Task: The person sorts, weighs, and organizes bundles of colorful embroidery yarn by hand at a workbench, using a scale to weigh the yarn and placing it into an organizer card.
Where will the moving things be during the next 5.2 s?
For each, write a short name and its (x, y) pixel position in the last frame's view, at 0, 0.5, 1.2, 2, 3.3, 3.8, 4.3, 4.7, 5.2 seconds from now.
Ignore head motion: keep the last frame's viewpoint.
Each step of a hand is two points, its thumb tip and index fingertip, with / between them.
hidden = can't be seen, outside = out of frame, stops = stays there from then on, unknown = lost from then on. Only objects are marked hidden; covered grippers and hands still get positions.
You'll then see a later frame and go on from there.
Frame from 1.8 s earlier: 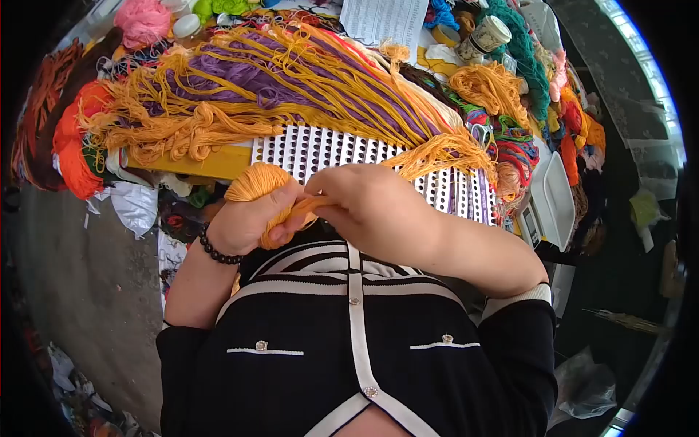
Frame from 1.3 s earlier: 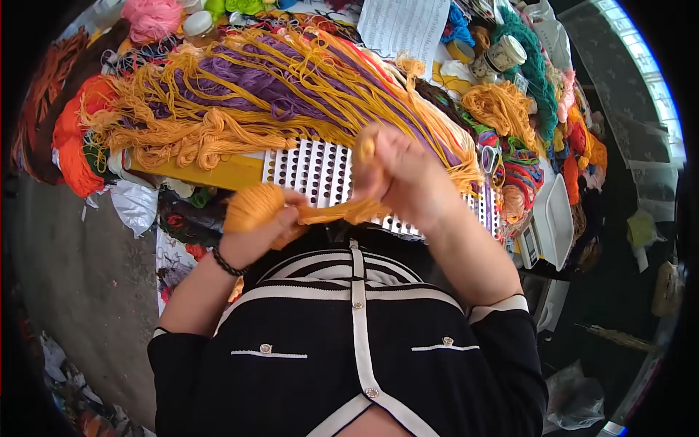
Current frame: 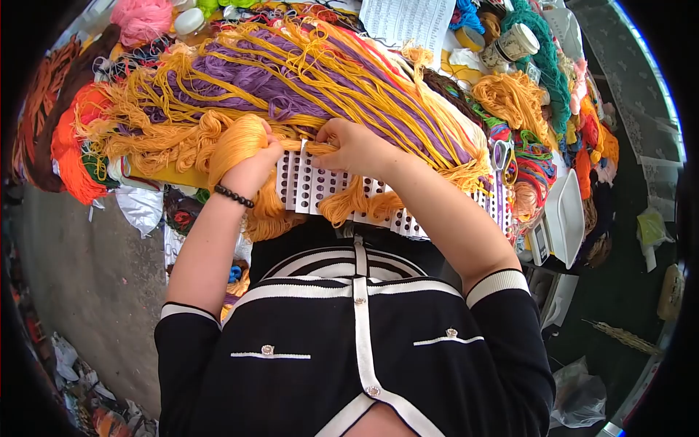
large orange yarn hank: (239, 144) (249, 142) (183, 181) (251, 154) (221, 205) (237, 207) (233, 214) (162, 210) (155, 198)
small orange yarn bundle: (355, 200) (340, 179) (233, 129) (222, 132) (227, 129) stops
small orange yarn bundle: hidden hidden hidden hidden hidden hidden (292, 175) (442, 171) (445, 171)
left hand: (274, 137)/(268, 128) (285, 129)/(291, 113) (136, 144)/(131, 134) (307, 171)/(290, 120) (216, 202)/(250, 154) (240, 196)/(249, 158) (253, 195)/(268, 175) (89, 221)/(84, 208) (98, 199)/(92, 186)
right hand: (314, 166)/(323, 151) (317, 143)/(314, 137) (315, 144)/(317, 153) (321, 143)/(325, 141) (261, 198)/(254, 180) (284, 194)/(274, 188) (305, 177)/(291, 179) (571, 165)/(563, 165) (549, 169)/(543, 175)

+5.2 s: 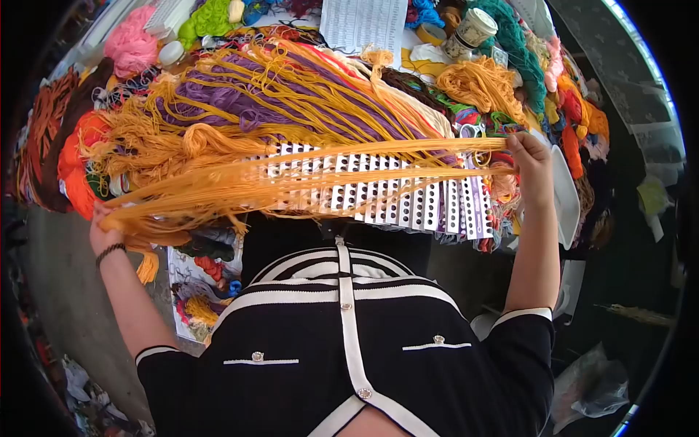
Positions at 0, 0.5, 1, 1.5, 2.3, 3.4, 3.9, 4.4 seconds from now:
large orange yarn hank: (153, 213) (156, 208) (252, 176) (175, 206) (171, 237) (172, 232) (136, 251) (138, 265)
small orange yarn bundle: (404, 156) (419, 158) (460, 153) (479, 170) (482, 173) (521, 186) (515, 188) (513, 187)
left hand: (102, 214)/(96, 203) (96, 206)/(95, 199) (278, 183)/(273, 173) (117, 182)/(121, 191) (110, 204)/(116, 201) (112, 217)/(114, 209) (85, 233)/(89, 227) (85, 250)/(88, 252)
right hand: (511, 136)/(507, 144) (545, 136)/(538, 137) (565, 129)/(558, 142) (598, 169)/(595, 171) (591, 157)/(586, 162) (620, 190)/(620, 194) (614, 190)/(616, 187) (621, 171)/(621, 169)

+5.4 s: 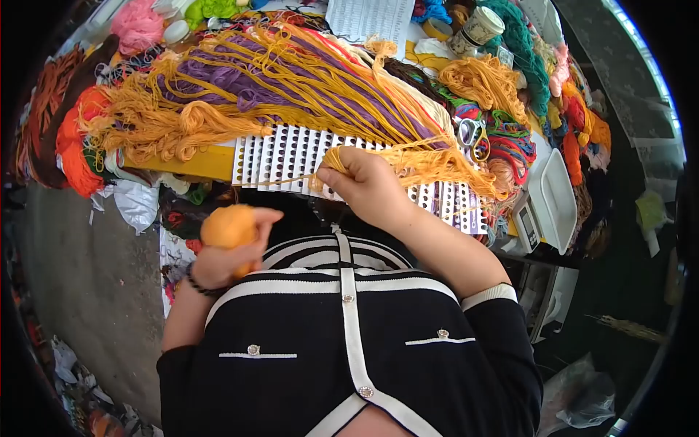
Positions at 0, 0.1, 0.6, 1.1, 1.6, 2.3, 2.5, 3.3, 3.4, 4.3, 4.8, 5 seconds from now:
large orange yarn hank: (230, 229) (248, 208) (203, 216) (170, 235) (178, 249) (215, 225) (252, 235) (277, 204) (274, 206) (195, 197) (173, 217) (174, 219)
small orange yarn bundle: (421, 166) (414, 175) (433, 155) (530, 161) (536, 163) (613, 171) (584, 180) (377, 232) (400, 209) (617, 182) (560, 207) (553, 203)
left hand: (262, 247)/(275, 217) (286, 210)/(289, 201) (170, 197)/(180, 199) (107, 221)/(111, 231) (146, 221)/(154, 218) (172, 205)/(187, 192) (231, 245)/(262, 164) (332, 221)/(334, 207) (327, 223)/(331, 204) (111, 163)/(125, 141) (92, 188)/(99, 172) (101, 193)/(108, 178)
right hand: (322, 173)/(336, 179) (312, 185)/(326, 193) (479, 116)/(465, 117) (620, 143)/(617, 146) (619, 129)/(611, 118) unknown

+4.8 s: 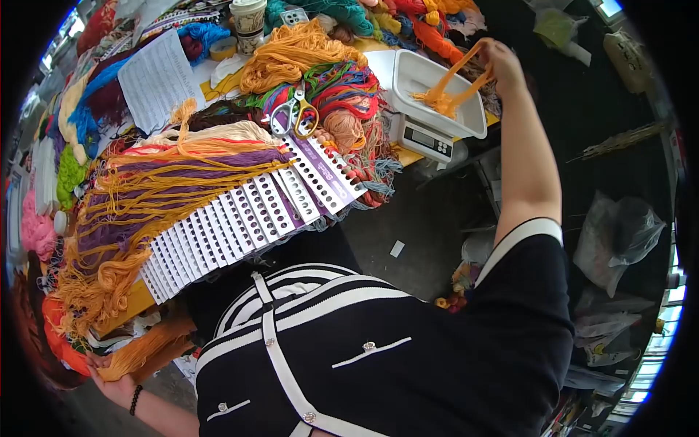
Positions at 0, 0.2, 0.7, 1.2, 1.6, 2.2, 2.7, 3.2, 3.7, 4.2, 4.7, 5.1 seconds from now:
large orange yarn hank: (147, 350) (151, 350) (154, 342) (154, 343) (160, 339) (173, 309) (170, 309) (157, 327) (173, 354) (176, 353) (179, 352) (181, 353)
left hand: (89, 367)/(85, 354) (97, 365)/(94, 353) (103, 357)/(102, 346) (101, 359)/(100, 345) (124, 340)/(122, 321) (194, 302)/(184, 270) (190, 300)/(185, 271) (154, 326)/(152, 308) (140, 378)/(140, 376) unknown
right hand: (486, 45)/(478, 47) (450, 104)/(450, 103) (458, 128)/(462, 124) (451, 126)/(453, 124) (372, 141)/(368, 134) (186, 295)/(188, 300) (184, 296)/(186, 300) (184, 268)/(188, 279) unknown

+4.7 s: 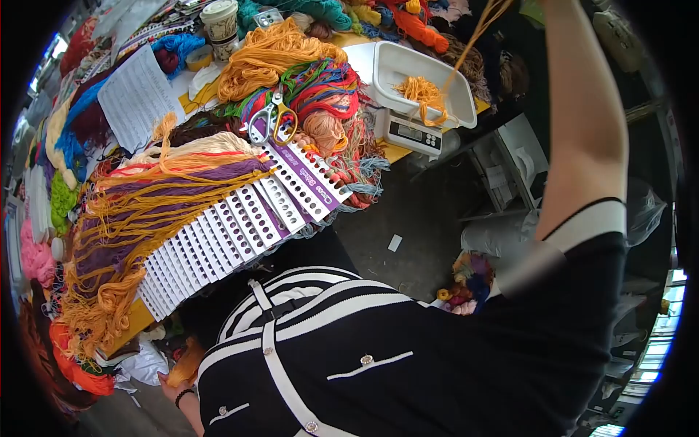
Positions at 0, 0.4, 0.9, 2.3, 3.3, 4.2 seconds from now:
large orange yarn hank: (185, 364) (187, 364) (185, 357) (140, 370) (146, 373) (141, 350)
small orange yarn bundle: (423, 96) (420, 93) (422, 97) (230, 170) (206, 124) (161, 248)
left hand: (164, 375)/(159, 368) (166, 367)/(168, 369) (160, 357)/(165, 359) (130, 366)/(123, 351) (126, 401)/(113, 383) (153, 333)/(149, 325)
right hand: outside (436, 114)/(438, 112) (444, 125)/(445, 121) (137, 245)/(144, 250) (157, 11)/(158, 25) (123, 331)/(120, 330)

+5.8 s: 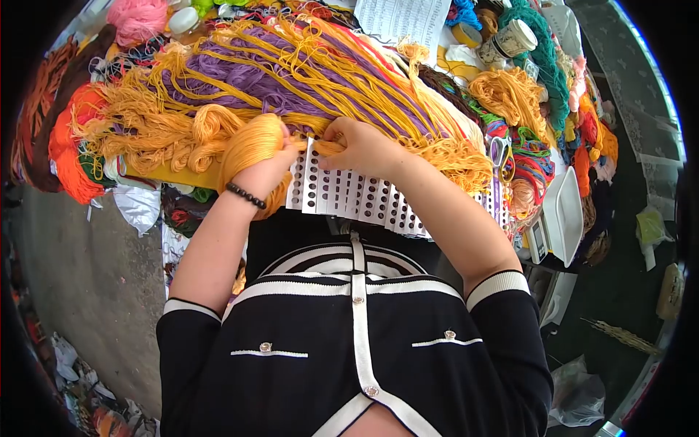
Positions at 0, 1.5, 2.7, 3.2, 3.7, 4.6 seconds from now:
large orange yarn hank: (255, 147) (158, 173) (257, 153) (180, 147) (189, 203) (219, 202)
small orange yarn bundle: (442, 162) (246, 138) (217, 125) (247, 135) (212, 135) (212, 135)
left hand: (281, 130)/(280, 124) (157, 148)/(148, 133) (312, 168)/(299, 118) (195, 126)/(198, 101) (166, 184)/(192, 157) (220, 192)/(235, 159)
right hand: (324, 164)/(330, 145) (321, 135)/(319, 142) (311, 156)/(307, 137) (311, 150)/(310, 141) (294, 181)/(291, 166) (250, 193)/(240, 188)

